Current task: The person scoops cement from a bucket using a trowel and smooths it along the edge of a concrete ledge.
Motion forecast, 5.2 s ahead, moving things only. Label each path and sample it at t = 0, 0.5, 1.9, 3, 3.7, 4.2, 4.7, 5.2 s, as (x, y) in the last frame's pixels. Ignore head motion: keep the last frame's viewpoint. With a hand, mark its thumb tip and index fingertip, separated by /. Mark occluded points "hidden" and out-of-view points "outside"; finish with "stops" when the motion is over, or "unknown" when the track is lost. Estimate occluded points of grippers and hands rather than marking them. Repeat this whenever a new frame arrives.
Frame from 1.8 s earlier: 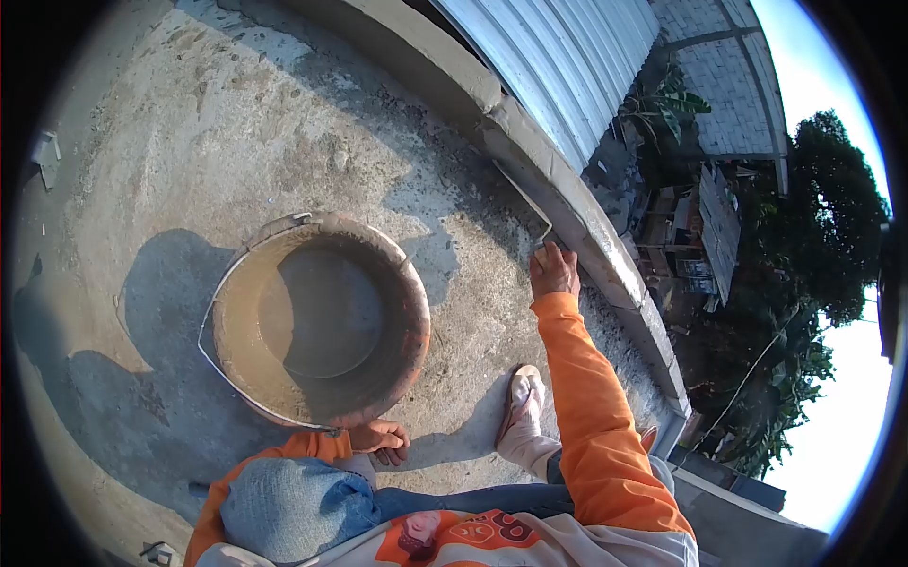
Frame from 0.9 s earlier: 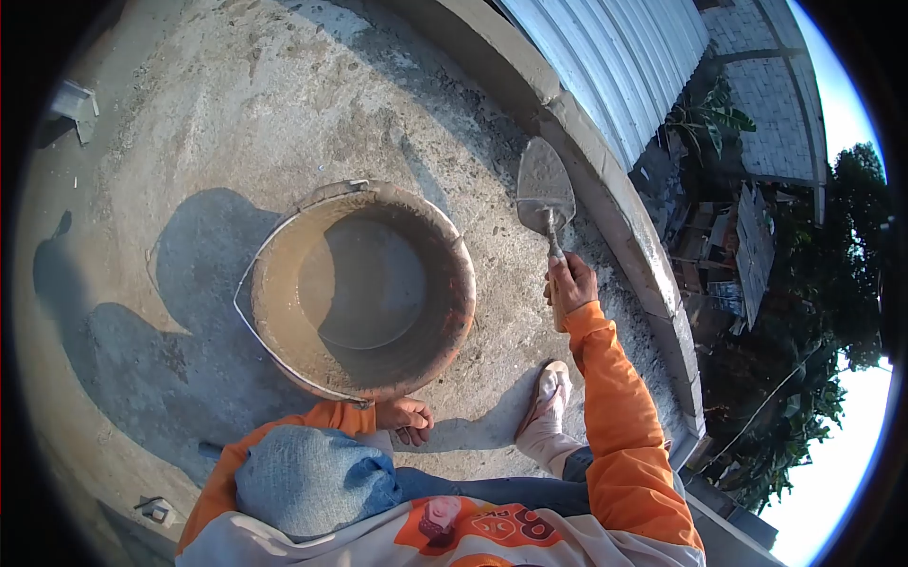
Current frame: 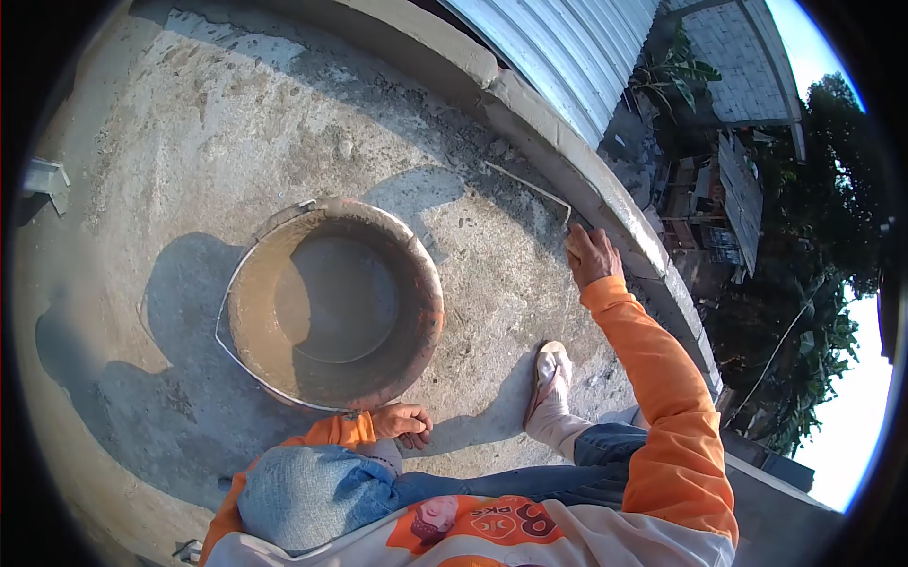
steel trowel with wooden handle: (542, 196) (542, 177) (536, 180) (542, 105) (576, 104) (507, 97) (553, 142) (526, 132)
right hand: (572, 254)/(574, 230) (563, 233)/(568, 208) (541, 234)/(555, 218) (572, 120)/(566, 141) (597, 126)/(597, 153) (516, 126)/(519, 146) (555, 197)/(567, 202) (540, 178)/(551, 162)

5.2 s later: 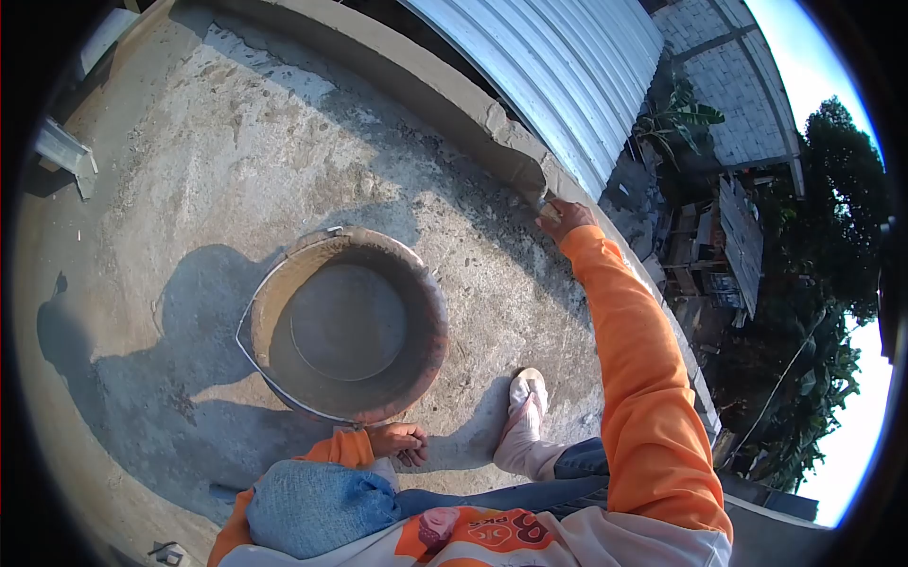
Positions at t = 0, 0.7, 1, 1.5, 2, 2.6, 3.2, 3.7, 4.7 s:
steel trowel with wooden handle: (529, 180) (472, 279) (569, 210) (547, 231) (482, 191) (505, 191) (531, 243) (502, 169) (405, 257)
cement-coated bucket with wire handle: (348, 326) (348, 326) (347, 327) (356, 317) (366, 278) (340, 294) (317, 282) (328, 289) (375, 277)
left hand: (419, 443)/(425, 446) (355, 433)/(363, 436) (246, 355)/(261, 356) (257, 272)/(267, 286) (297, 194)/(288, 213) (228, 265)/(252, 276) (232, 203)/(237, 227) (246, 202)/(245, 225) (304, 216)/(308, 236)
right hand: (539, 223)/(550, 208) (546, 348)/(553, 310) (610, 280)/(618, 255) (568, 290)/(577, 267) (545, 222)/(545, 199) (549, 226)/(536, 224) (559, 276)/(559, 277) (560, 204)/(553, 186) (472, 244)/(468, 235)

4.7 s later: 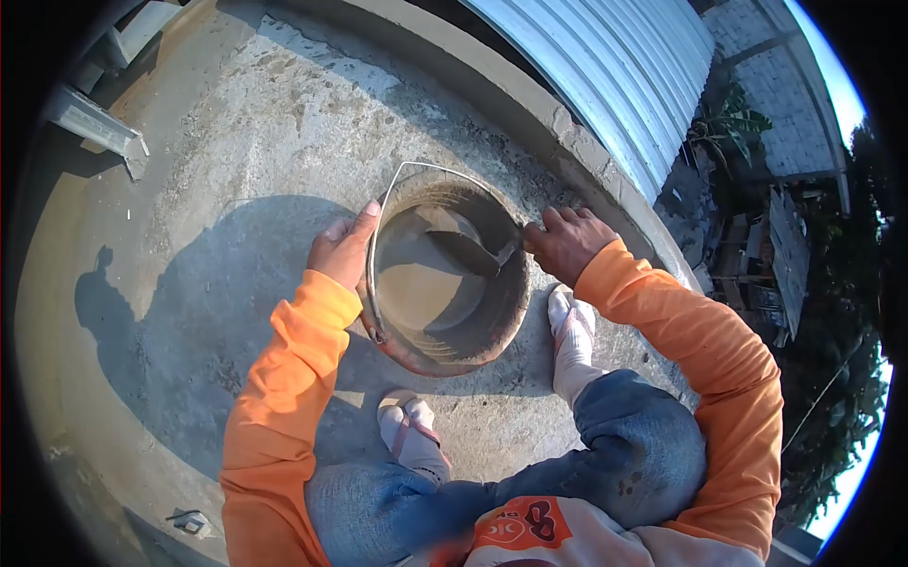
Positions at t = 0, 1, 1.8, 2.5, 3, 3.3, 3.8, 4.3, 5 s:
steel trowel with wooden handle: (475, 255) (473, 305) (592, 261) (611, 222) (609, 205) (579, 187) (569, 190) (568, 184) (609, 199)
cement-coated bucket with wire handle: (443, 272) (437, 285) (367, 281) (442, 281) stops
left hand: (379, 209)/(380, 228) (356, 241)/(365, 258) (281, 260)/(286, 266) (571, 461)/(569, 425) (587, 461)/(585, 431) (595, 462)/(591, 431) stops
right hand: (541, 247)/(537, 238) (538, 327)/(529, 307) (611, 315)/(619, 294) (616, 274)/(615, 267) (607, 258)/(611, 247) (585, 235)/(589, 227) (574, 237)/(579, 224) (576, 235)/(582, 223) (610, 253)/(610, 241)

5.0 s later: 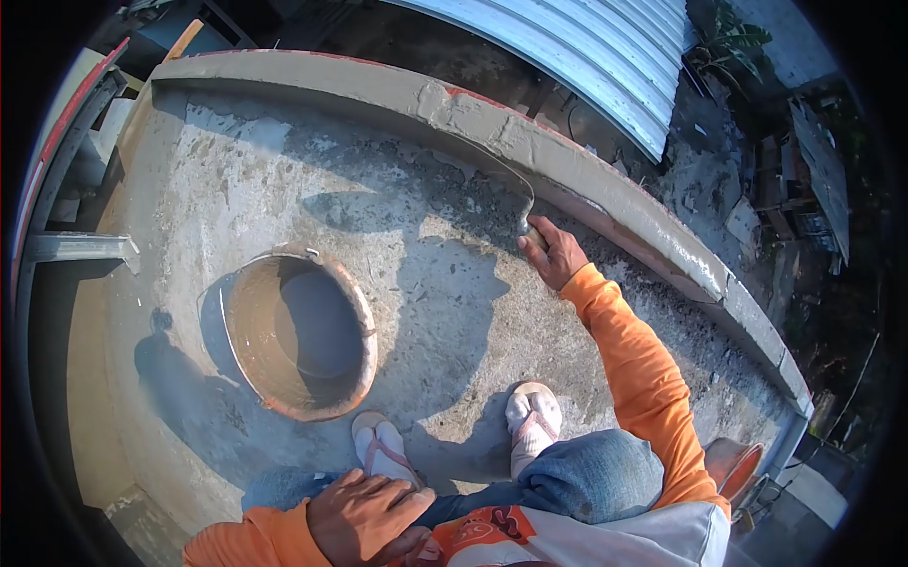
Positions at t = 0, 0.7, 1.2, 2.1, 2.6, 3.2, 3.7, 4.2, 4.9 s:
steel trowel with wooden handle: (508, 170) (504, 196) (547, 213) (582, 196) (566, 219) (526, 241) (502, 267) (414, 267) (416, 266)
small grey stone: hidden hidden hidden hidden hidden (730, 384) (730, 384) (716, 381) (721, 407)
left hand: (426, 533)/(428, 496) (430, 534)/(430, 496) (423, 535)/(424, 498) (424, 536)/(425, 498) (430, 535)/(427, 497) (531, 338)/(517, 314) (533, 295)/(521, 305) (444, 288)/(432, 303) (444, 296)/(436, 306)
right hand: (523, 241)/(530, 222) (531, 251)/(538, 229) (562, 276)/(576, 251) (575, 279)/(581, 264) (574, 293)/(588, 274) (523, 336)/(555, 291) (701, 335)/(709, 333) (714, 378)/(720, 376) (744, 450)/(748, 451)

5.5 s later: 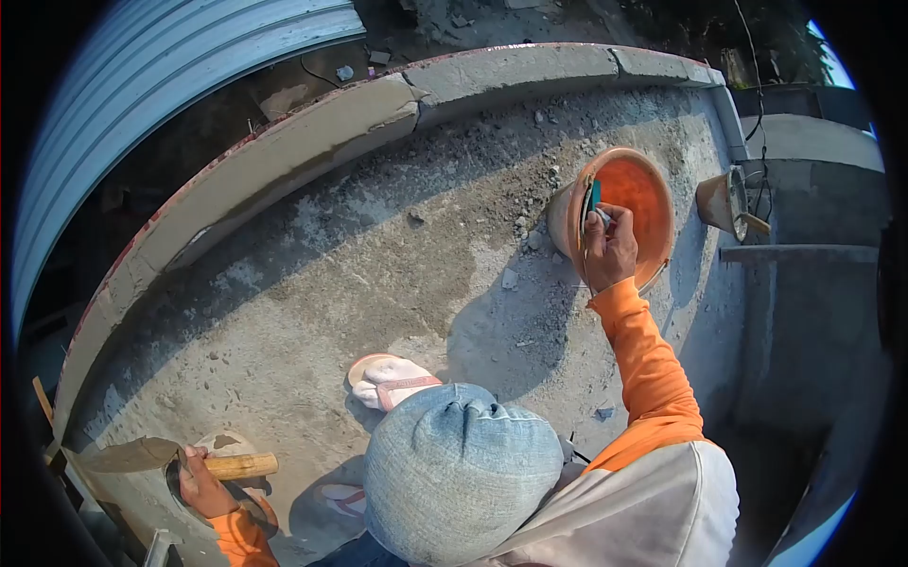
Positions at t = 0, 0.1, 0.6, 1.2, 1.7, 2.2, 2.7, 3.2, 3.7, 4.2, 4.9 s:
steel trowel with wooden handle: (156, 456) (153, 470) (170, 522) (155, 487) (160, 501) (163, 511) (160, 509) (154, 515) (142, 492) (183, 308) (178, 285)
orange plastic bucket: (611, 218) (609, 223) (578, 246) stops
small grey stone: (602, 217) (614, 197) hidden hidden hidden (89, 315) (91, 311) hidden hidden hidden hidden
left hand: (185, 449)/(198, 448) (183, 462)/(197, 460) (202, 523)/(212, 524) (193, 511)/(196, 513) (194, 530)/(191, 523) (189, 531)/(190, 530) (190, 529)/(186, 526) (185, 529)/(188, 527) (159, 490)/(165, 484) (178, 543)/(176, 538) (205, 524)/(211, 506)
right hand: (595, 217)/(601, 207) (607, 195)/(612, 192) (581, 192)/(585, 192) (698, 154)/(704, 157) (85, 274)/(83, 277) (101, 287)/(100, 291) (103, 277)/(105, 287) (81, 286)/(79, 275) (207, 513)/(189, 491) (232, 323)/(233, 296) (225, 318)/(225, 291)

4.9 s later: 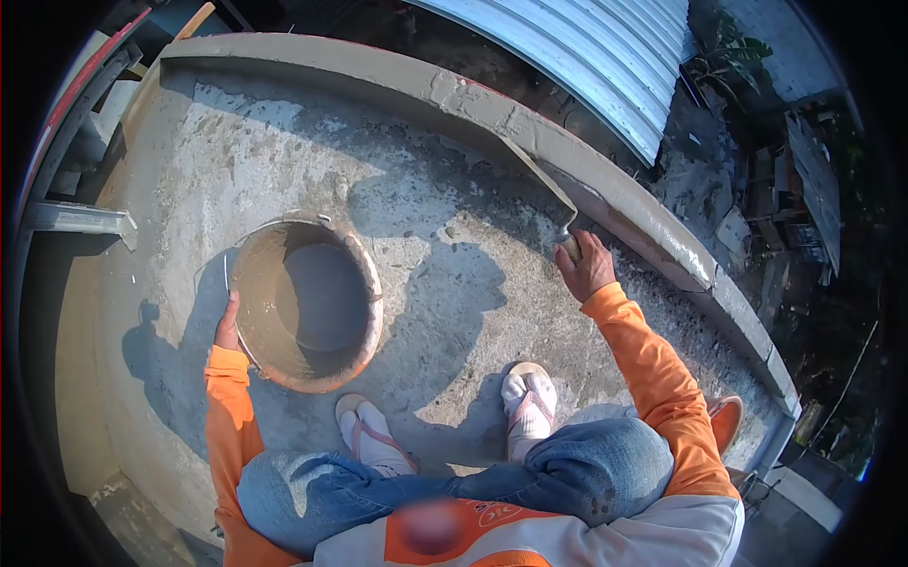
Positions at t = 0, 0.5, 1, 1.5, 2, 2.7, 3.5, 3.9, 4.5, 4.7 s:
steel trowel with wooden handle: (549, 186) (538, 191) (469, 154) (527, 183) (601, 222) (544, 234) (430, 317) (539, 246) (580, 216) (571, 208)
cement-coated bucket with wire handle: (306, 303) (320, 313) (350, 328) (349, 326) (351, 329) (345, 331) (348, 330) (353, 321) stops
left hand: (228, 292)/(251, 289) (257, 334)/(257, 312) (290, 362)/(289, 334) (275, 334)/(288, 322) (258, 294)/(280, 292) (250, 298)/(277, 289) (249, 286)/(267, 285) (194, 296)/(197, 285) (456, 432)/(458, 385) (459, 429)/(463, 383)
right hand: (556, 249)/(569, 236) (547, 245)/(561, 233) (482, 214)/(497, 204) (532, 237)/(547, 236) (599, 279)/(610, 261) (568, 312)/(574, 280) (491, 335)/(489, 310) (552, 296)/(565, 270) (593, 274)/(602, 256) (584, 260)/(593, 244)

